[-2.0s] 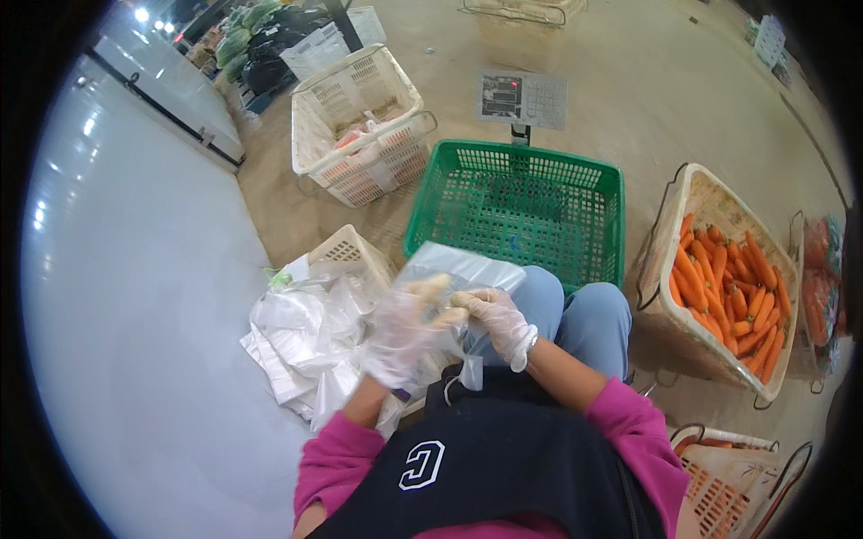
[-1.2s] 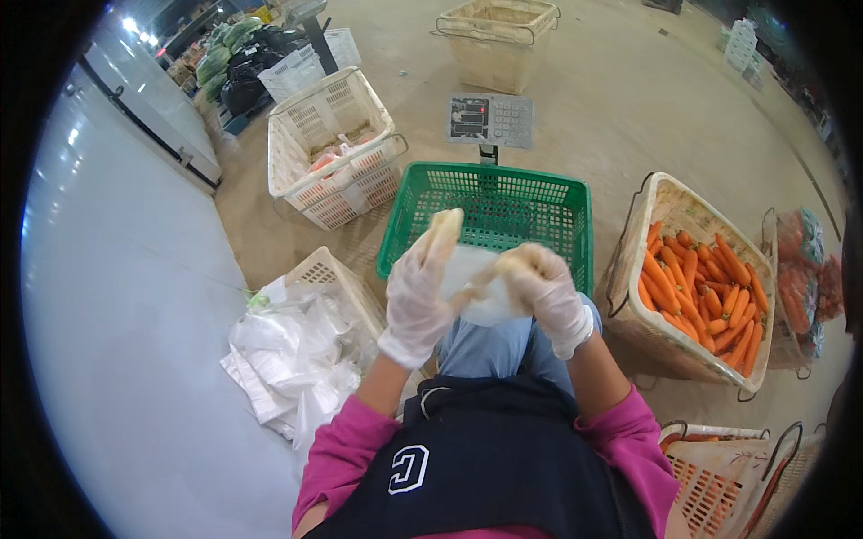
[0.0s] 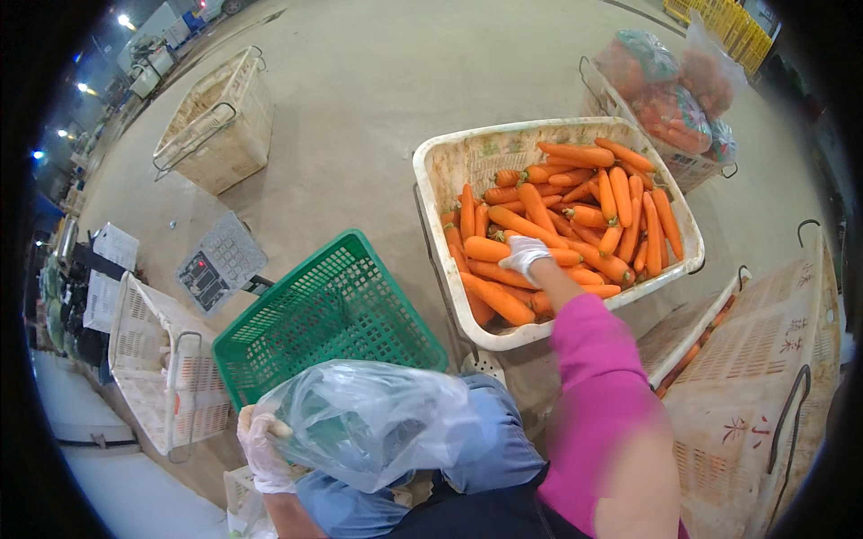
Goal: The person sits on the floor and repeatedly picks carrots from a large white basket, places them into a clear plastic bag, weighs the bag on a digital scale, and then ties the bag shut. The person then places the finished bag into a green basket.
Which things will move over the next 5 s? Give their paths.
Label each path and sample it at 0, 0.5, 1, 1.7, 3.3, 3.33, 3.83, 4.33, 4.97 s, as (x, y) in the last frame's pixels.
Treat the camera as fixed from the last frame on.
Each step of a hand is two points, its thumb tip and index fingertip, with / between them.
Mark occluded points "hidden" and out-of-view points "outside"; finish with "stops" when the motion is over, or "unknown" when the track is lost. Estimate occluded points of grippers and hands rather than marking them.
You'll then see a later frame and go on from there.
clear plastic bag: (371, 420) (328, 369) (319, 371) (300, 346) (345, 362) stops
handful of carrots: (519, 252) (517, 262) (532, 252) (349, 351) (354, 378) stops
slender carrot: hidden hidden hidden hidden hidden hidden hidden (519, 255) (597, 190)
left hand: (265, 416)/(269, 415) (259, 386)/(265, 394) (246, 386)/(253, 384) (318, 419)/(305, 396) (290, 387)/(280, 378) (291, 388)/(277, 380) (292, 378)/(247, 371) (294, 392)/(262, 378) (282, 393)/(256, 381)
right hand: (504, 266)/(513, 248) (505, 286)/(508, 252) (523, 274)/(521, 257) (328, 375)/(327, 369) (509, 304)/(519, 288) (506, 314)/(517, 296) (506, 299)/(518, 285) (542, 264)/(549, 246) (591, 206)/(607, 201)

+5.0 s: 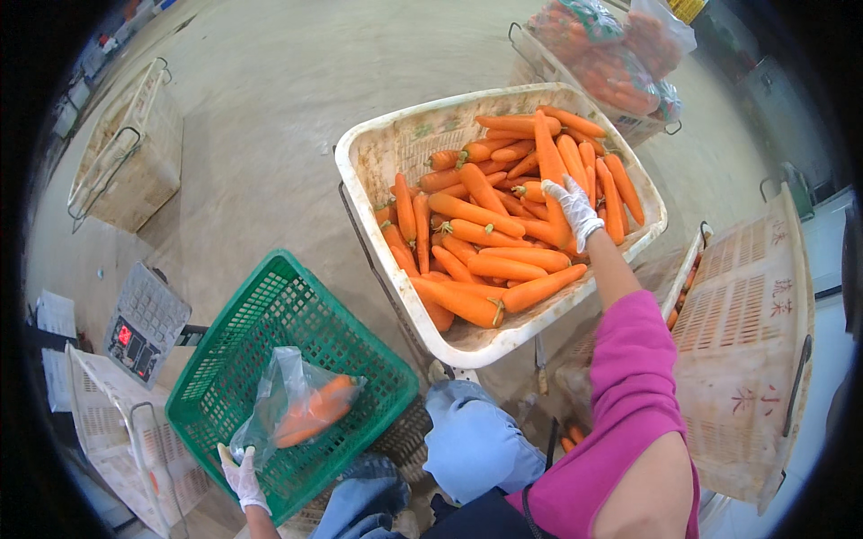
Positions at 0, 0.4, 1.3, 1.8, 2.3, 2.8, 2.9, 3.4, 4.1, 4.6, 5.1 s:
slender carrot: (550, 164) (485, 174) (386, 209) (353, 204) (231, 411) (290, 424) (296, 422) (298, 417) (298, 417) (298, 417) hidden
small carrot: hidden hidden hidden (331, 161) (296, 345) (294, 405) (295, 401) (292, 399) (298, 396) (291, 406) (424, 189)
left hand: (250, 451)/(219, 443) (244, 456)/(215, 450) (257, 449)/(223, 438) (241, 435)/(246, 432) (274, 438)/(265, 438) (242, 442)/(248, 440) (246, 440)/(252, 440) (242, 428)/(209, 440) (255, 433)/(258, 436) (248, 445)/(249, 446) (244, 438)/(244, 440)
right hand: (544, 183)/(558, 174) (486, 200)/(501, 189) (381, 223)/(394, 194) (324, 175)/(335, 135) (239, 416)/(202, 392) (309, 427)/(268, 403) (322, 423)/(280, 395) (312, 408)/(301, 391) (298, 391)/(296, 387) (296, 409)/(293, 399) (426, 207)/(430, 206)

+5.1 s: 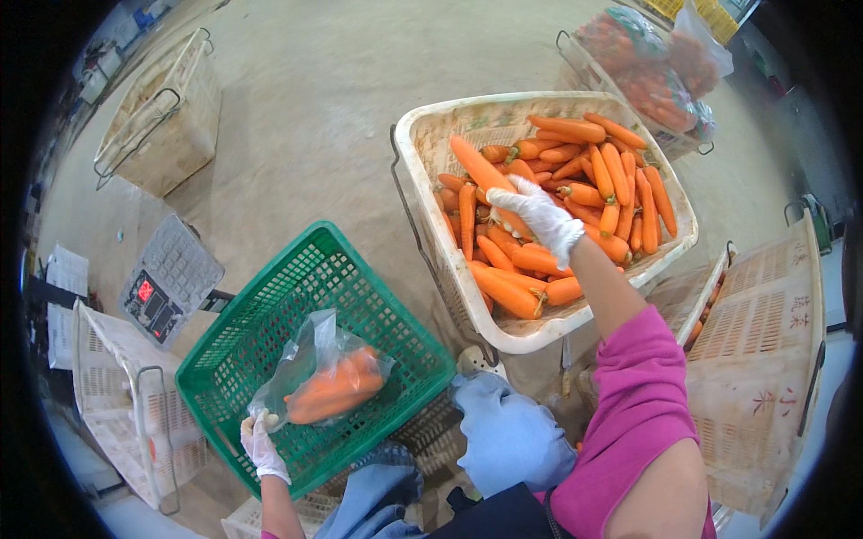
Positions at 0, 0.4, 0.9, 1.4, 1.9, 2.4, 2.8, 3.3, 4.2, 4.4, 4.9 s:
clear plastic bag: (326, 373) (329, 378) (319, 380) (318, 395) (315, 394) (324, 395) (336, 405) (336, 405) (337, 396) (338, 397) (335, 415)
handful of carrots: (334, 388) (334, 388) (334, 388) (340, 398) (336, 406) (326, 414) (346, 396) stops
small carrot: (485, 175) (477, 230) stops
long thick carrot: (517, 206) (512, 205) (443, 171) (313, 367) (322, 390) (332, 389) (342, 392) (330, 396) hidden hidden (337, 384)
left hand: (262, 413)/(261, 414) (260, 419)/(260, 422) (264, 411)/(266, 406) (256, 411)/(257, 404) (248, 410)/(254, 399) (259, 407)/(263, 400) (286, 423)/(268, 428) (335, 457)/(285, 451) (273, 433)/(283, 436) (259, 440)/(266, 444) (260, 439)/(267, 443)
right hand: (491, 190)/(489, 193) (526, 216)/(547, 210) (411, 236)/(406, 218) (339, 366)/(327, 353) (349, 384)/(339, 366) (367, 380)/(372, 361) (376, 402)/(376, 386) (380, 423)/(363, 413) (317, 445)/(315, 438) (326, 445)/(322, 442) (346, 398)/(319, 383)

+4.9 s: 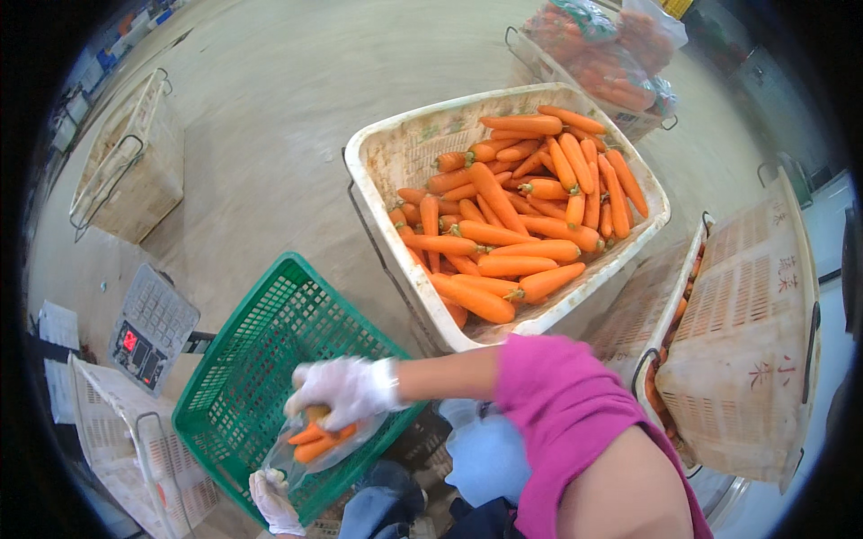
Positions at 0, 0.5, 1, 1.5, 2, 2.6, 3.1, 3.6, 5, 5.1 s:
clear plastic bag: (324, 441) (327, 425) (329, 428) (317, 446) (315, 433) (310, 434) (307, 448) (307, 448) (298, 418) (300, 415)
handful of carrots: (324, 441) (324, 441) (324, 441) (324, 441) (324, 441) (324, 441) (324, 441) (324, 441) (296, 419) (297, 417)
long thick carrot: (317, 411) (487, 238) (496, 240) hidden hidden hidden hidden hidden hidden hidden
stubby carrot: (450, 179) (450, 179) (431, 185) (228, 449) (329, 413) (319, 420) hidden hidden hidden hidden
left hand: (256, 473)/(264, 476) (255, 473)/(265, 470) (256, 474)/(264, 470) (258, 471)/(262, 463) (266, 464)/(267, 459) (270, 474)/(271, 472) (322, 495)/(270, 488) (338, 493)/(280, 470) (278, 449)/(274, 444) (285, 449)/(280, 441)
right hand: (325, 425)/(298, 413) (522, 216)/(513, 215) (414, 191)/(426, 183) (239, 458)/(213, 435) (335, 441)/(306, 417) (343, 454)/(307, 421) (330, 447)/(302, 436) (333, 435)/(312, 421) (316, 375)/(309, 374) (319, 376)/(313, 375)

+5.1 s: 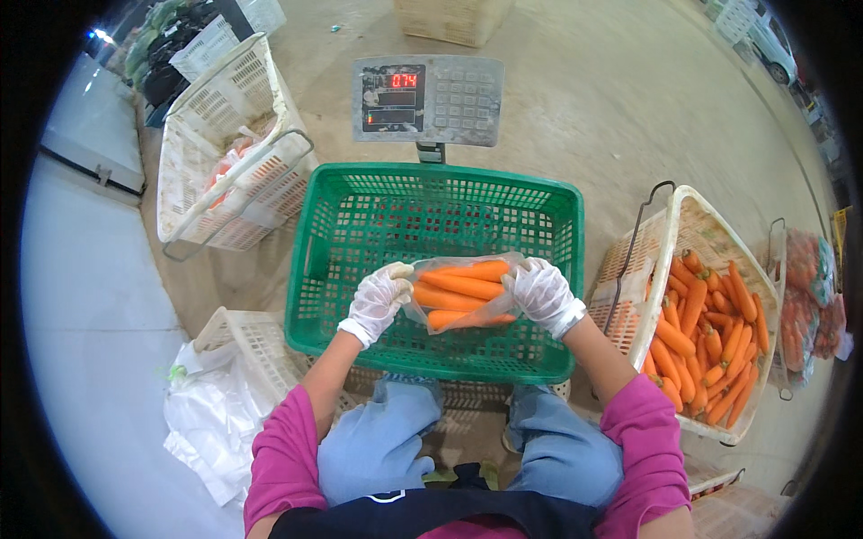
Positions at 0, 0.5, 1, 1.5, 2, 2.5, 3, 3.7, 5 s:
clear plastic bag: (462, 292) (461, 290) (453, 288) outside outside outside outside outside outside
handful of carrots: (458, 291) (458, 294) (450, 292) outside outside outside outside outside outside
left hand: (406, 296)/(412, 287) (366, 323)/(329, 295) (386, 280)/(390, 282) (149, 489)/(199, 493) (404, 525)/(386, 504) outside outside outside outside
right hand: (513, 287)/(510, 281) (533, 301)/(544, 259) (504, 268)/(497, 269) (758, 504)/(744, 516) outside outside (363, 490)/(369, 480) (341, 510)/(336, 477) outside

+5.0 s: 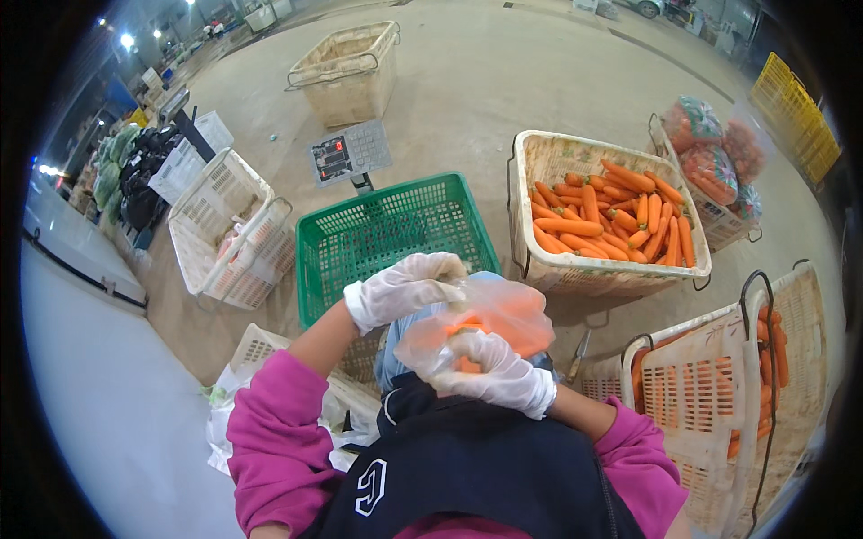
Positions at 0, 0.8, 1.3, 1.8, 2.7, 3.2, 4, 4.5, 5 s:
clear plastic bag: (479, 326) (483, 335) (478, 334) (472, 336) (476, 343) (465, 348) (470, 338) (475, 338) (478, 333)
handful of carrots: (488, 323) (488, 323) (476, 322) (468, 341) (473, 358) (465, 361) (470, 340) (476, 340) (479, 336)
left hand: (458, 300)/(458, 294) (429, 354)/(437, 340) (425, 366)/(435, 341) (424, 337)/(424, 307) (479, 338)/(479, 340) (459, 324)/(466, 326) (471, 292)/(449, 305) (434, 315)/(426, 291) (437, 314)/(438, 327)
right hand: (440, 384)/(435, 371) (438, 350)/(424, 318) (452, 364)/(443, 347) (473, 300)/(453, 310) (486, 336)/(475, 322) (464, 337)/(479, 321) (480, 347)/(495, 341) (498, 361)/(512, 365) (490, 325)/(483, 343)

